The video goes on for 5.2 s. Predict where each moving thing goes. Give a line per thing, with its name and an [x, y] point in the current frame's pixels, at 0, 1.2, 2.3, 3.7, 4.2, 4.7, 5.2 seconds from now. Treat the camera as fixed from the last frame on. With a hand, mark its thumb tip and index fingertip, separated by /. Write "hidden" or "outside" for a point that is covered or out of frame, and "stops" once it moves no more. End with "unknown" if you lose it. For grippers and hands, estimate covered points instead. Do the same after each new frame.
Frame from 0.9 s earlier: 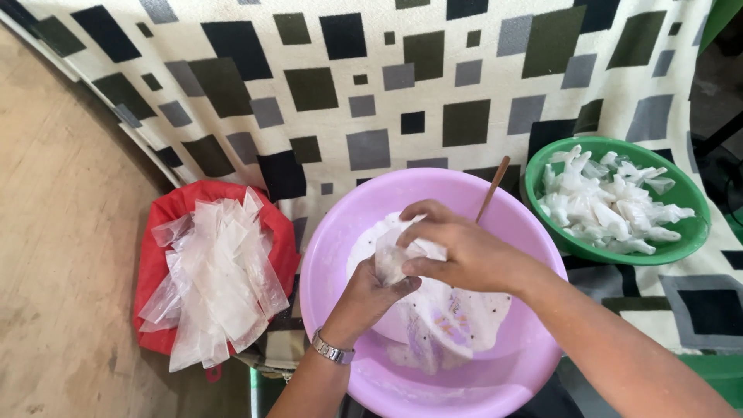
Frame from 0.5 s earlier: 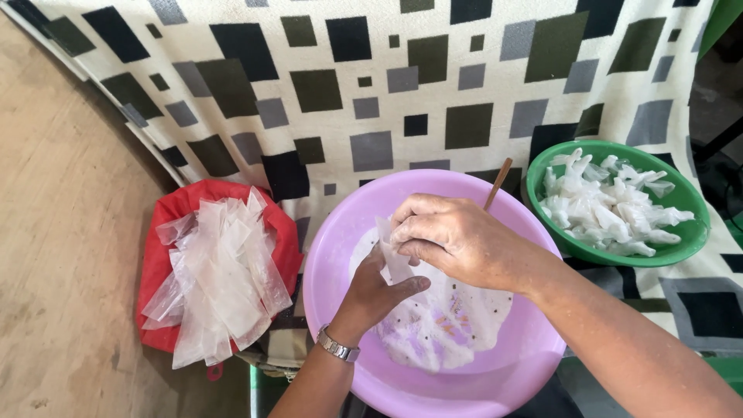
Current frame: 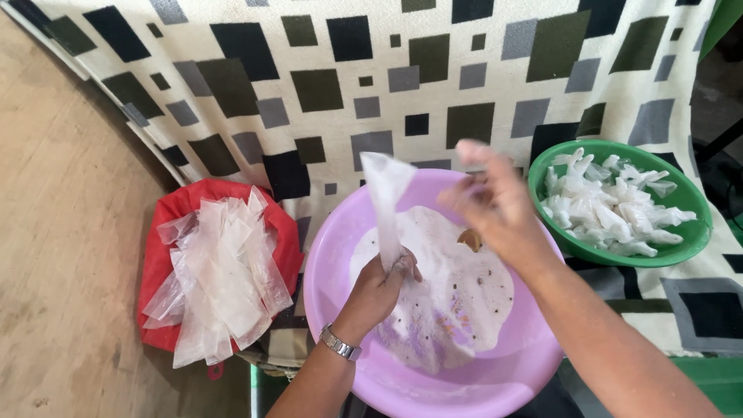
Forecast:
small clear plastic bag: [388, 215] [418, 253] [409, 270] hidden hidden hidden hidden
small clear plastic bag: hidden hidden hidden [321, 248] [429, 298] [425, 306] [430, 294]
left hand: [404, 257]/[416, 266] [417, 275]/[417, 269] [416, 264]/[414, 258] [331, 296]/[335, 268] [434, 301]/[435, 296] [460, 337]/[448, 272] [452, 308]/[433, 304]
right hand: [442, 197]/[455, 148] [419, 247]/[419, 245] [416, 262]/[416, 252] [508, 288]/[502, 281] [450, 306]/[439, 291] [440, 307]/[426, 313] [444, 306]/[456, 316]

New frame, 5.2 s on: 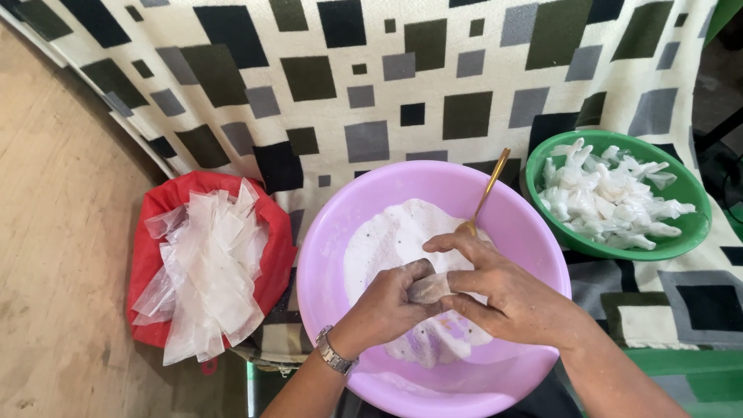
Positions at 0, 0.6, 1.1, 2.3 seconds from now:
small clear plastic bag: [428, 289] [418, 277] [406, 273] [410, 266]
gold metal spoon: [485, 196] [479, 197] [443, 195] [479, 194]
left hand: [450, 303]/[431, 298] [443, 297]/[413, 258] [437, 290]/[406, 252] [443, 286]/[424, 275]
right hand: [443, 301]/[455, 311] [485, 169]/[489, 180] [459, 169]/[453, 177] [509, 146]/[498, 149]

